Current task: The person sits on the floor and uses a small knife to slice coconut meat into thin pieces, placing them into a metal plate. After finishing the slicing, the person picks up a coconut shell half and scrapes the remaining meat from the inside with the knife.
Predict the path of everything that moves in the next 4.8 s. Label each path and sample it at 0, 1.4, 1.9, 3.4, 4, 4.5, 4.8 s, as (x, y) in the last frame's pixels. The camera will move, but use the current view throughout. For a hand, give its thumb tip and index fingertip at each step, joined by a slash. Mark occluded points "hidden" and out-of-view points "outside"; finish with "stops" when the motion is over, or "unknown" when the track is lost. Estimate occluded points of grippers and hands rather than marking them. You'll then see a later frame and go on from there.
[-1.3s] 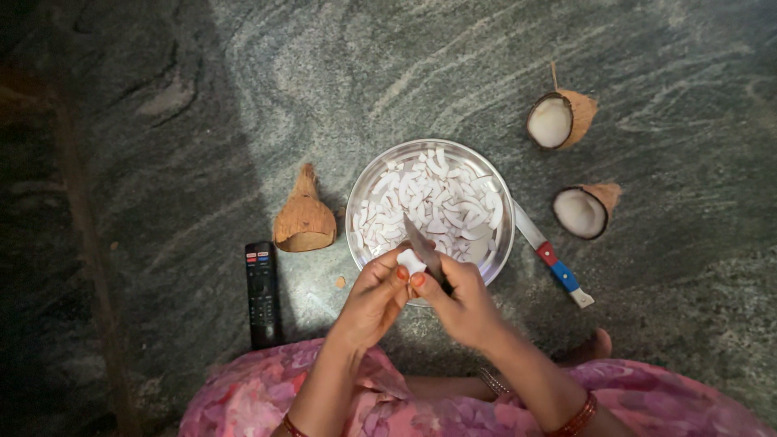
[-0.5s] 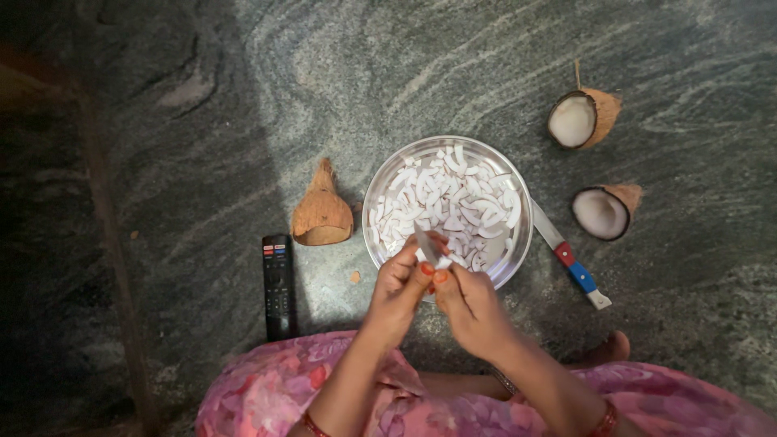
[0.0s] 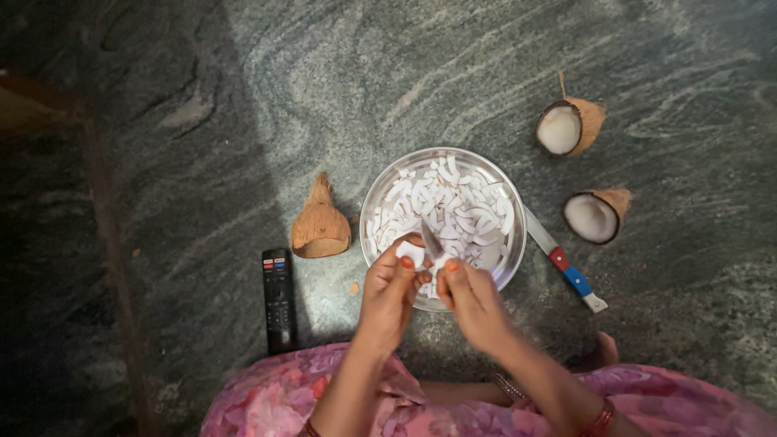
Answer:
small knife with dark handle: (436, 250) (447, 261) (442, 262) (450, 257) (467, 252) (447, 261) (446, 258)
white chunk of coconut meat: (409, 254) (426, 270) (425, 271) (419, 259) (411, 251) (428, 267) (429, 268)
left hand: (410, 258)/(424, 244) (421, 277)/(440, 261) (421, 278)/(439, 249) (421, 264)/(432, 248) (416, 257)/(422, 242) (423, 273)/(442, 246) (424, 277)/(440, 251)
right hand: (454, 264)/(449, 299) (431, 286)/(433, 257) (430, 286)/(428, 263) (444, 271)/(437, 251) (442, 268)/(452, 269) (430, 285)/(429, 264) (432, 286)/(429, 269)

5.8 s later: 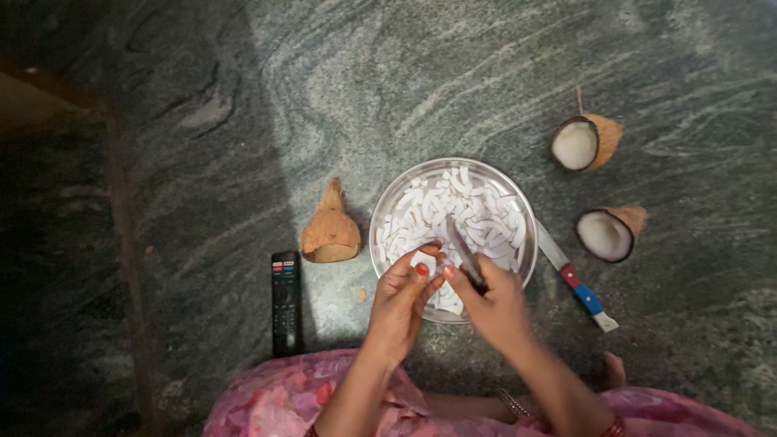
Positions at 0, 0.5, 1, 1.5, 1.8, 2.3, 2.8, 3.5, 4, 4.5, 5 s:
small knife with dark handle: (466, 257) (454, 270) (452, 269) (454, 268) (453, 283) (459, 254) (462, 261) (463, 269) (450, 265) (456, 264) (439, 264)
white chunk of coconut meat: (422, 262) (437, 275) (435, 277) (438, 277) (441, 275) (422, 261) (447, 266) (449, 276) (442, 273) (444, 274) (437, 274)
left hand: (425, 267)/(434, 249) (437, 280)/(452, 257) (430, 283)/(447, 261) (434, 286)/(451, 268) (446, 292)/(456, 271) (409, 262)/(428, 254) (438, 274)/(449, 250) (447, 292)/(458, 262) (438, 279)/(451, 259) (438, 288)/(449, 262) (440, 282)/(449, 261)
right hand: (448, 276)/(464, 283) (439, 296)/(442, 271) (440, 294)/(439, 284) (450, 292)/(449, 303) (437, 303)/(441, 318) (453, 270)/(457, 283) (448, 278)/(447, 273) (443, 289)/(448, 280) (455, 279)/(454, 300) (441, 289)/(449, 286) (442, 284)/(439, 296)

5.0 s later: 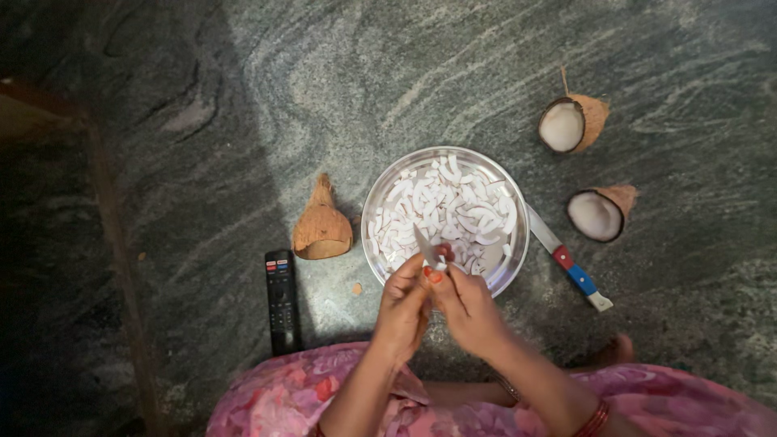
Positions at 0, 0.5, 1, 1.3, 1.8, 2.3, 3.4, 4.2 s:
small knife with dark handle: (431, 255) (455, 246) (453, 256) (445, 253) (453, 251) (457, 252) (432, 258) (451, 258)
right hand: (435, 274)/(433, 287) (448, 261)/(453, 268) (439, 276)/(436, 266) (442, 275)/(440, 291) (449, 272)/(443, 272) (443, 271)/(447, 259) (440, 277)/(434, 294) (438, 279)/(435, 271)

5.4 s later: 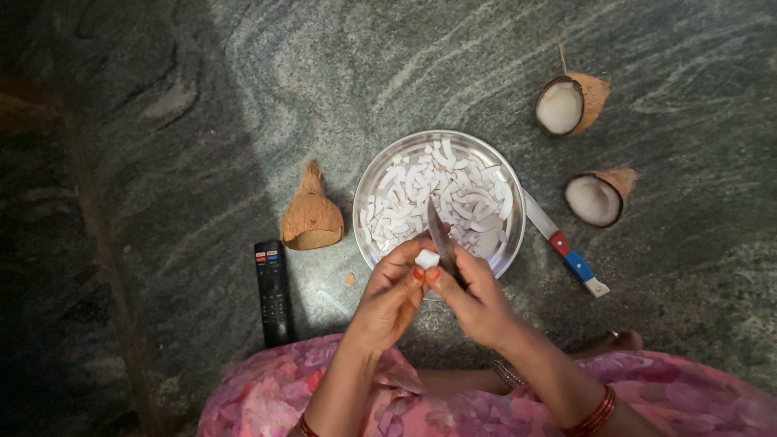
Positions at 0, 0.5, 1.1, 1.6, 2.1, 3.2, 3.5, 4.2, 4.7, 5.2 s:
small knife with dark handle: (443, 244) (442, 246) (454, 237) (444, 241) (440, 241) (453, 232) (444, 248) (438, 247) (453, 229) (440, 250)
white chunk of coconut meat: (426, 259) (428, 259) (426, 254) (427, 257) (428, 257) (415, 253) (425, 261) (428, 261) (416, 245) (427, 259)
left hand: (424, 267)/(438, 245) (418, 263)/(437, 242) (420, 266)/(431, 244) (423, 269)/(433, 246) (423, 269)/(435, 246) (405, 259)/(424, 241) (417, 267)/(434, 244) (419, 270)/(441, 247) (415, 256)/(418, 231) (419, 271)/(433, 246)
right hand: (433, 274)/(424, 266) (430, 268)/(421, 252) (437, 265)/(430, 252) (434, 270)/(421, 257) (437, 270)/(428, 280) (443, 248)/(446, 256) (431, 274)/(427, 254) (425, 282)/(430, 293) (443, 250)/(440, 257) (426, 275)/(422, 258)

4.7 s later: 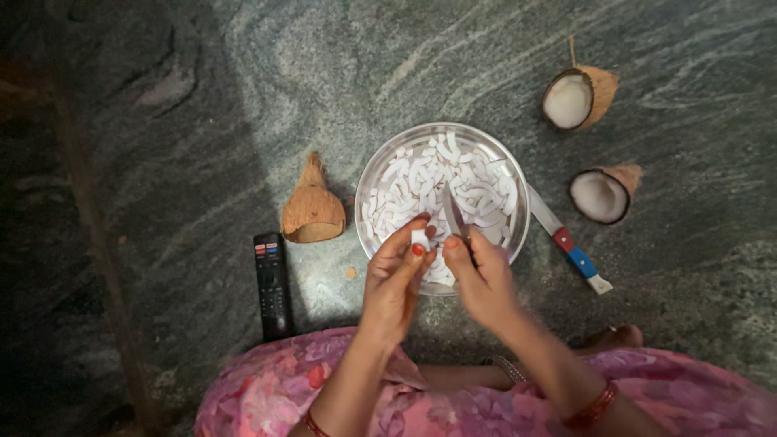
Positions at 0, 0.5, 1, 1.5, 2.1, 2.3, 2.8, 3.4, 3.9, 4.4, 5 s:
small knife with dark handle: (458, 223) (444, 245) (427, 246) (449, 243) (443, 236) (441, 243) (428, 247) (441, 233) (447, 239) (444, 240) (422, 248)
white chunk of coconut meat: (420, 239) (431, 253) (429, 256) (420, 241) (429, 249) (429, 255) (427, 261) (419, 244) (429, 247) (431, 256) (429, 255)
left hand: (419, 250)/(422, 225) (423, 265)/(437, 240) (425, 261)/(441, 241) (409, 248)/(426, 233) (421, 256)/(440, 235) (417, 260)/(443, 239) (417, 265)/(443, 241) (414, 248)/(431, 227) (421, 253)/(440, 230) (423, 268)/(439, 239) (421, 260)/(433, 243)
right hand: (447, 244)/(443, 251) (431, 269)/(426, 252) (432, 269)/(435, 291) (468, 237)/(444, 271) (430, 264)/(424, 261) (431, 269)/(427, 267) (428, 272)/(425, 279) (444, 251)/(445, 279) (433, 261)/(428, 243) (436, 269)/(433, 273) (435, 267)/(433, 294)

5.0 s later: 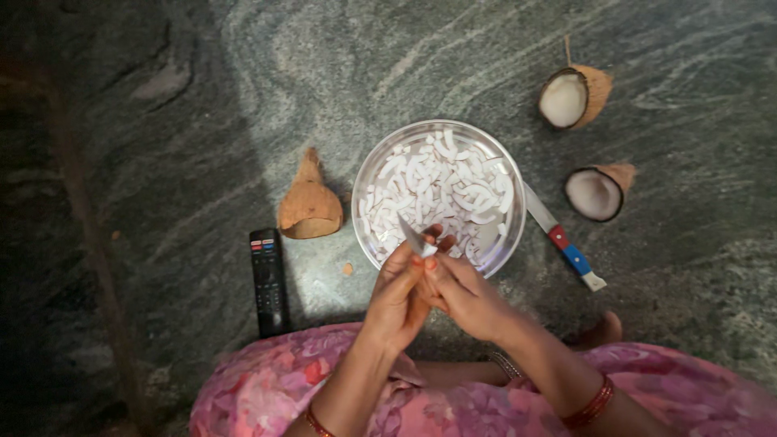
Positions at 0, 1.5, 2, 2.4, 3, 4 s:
small knife with dark handle: (419, 245) (443, 231) (443, 236) (438, 237) (441, 241) (432, 240)
left hand: (417, 257)/(430, 239) (432, 262)/(437, 237) (429, 267)/(435, 243) (433, 265)/(436, 243) (431, 256)/(434, 234) (431, 262)/(432, 238)
right hand: (432, 263)/(430, 290) (437, 255)/(426, 251) (432, 269)/(434, 268) (438, 264)/(441, 280) (456, 236)/(454, 284) (441, 255)/(435, 280)

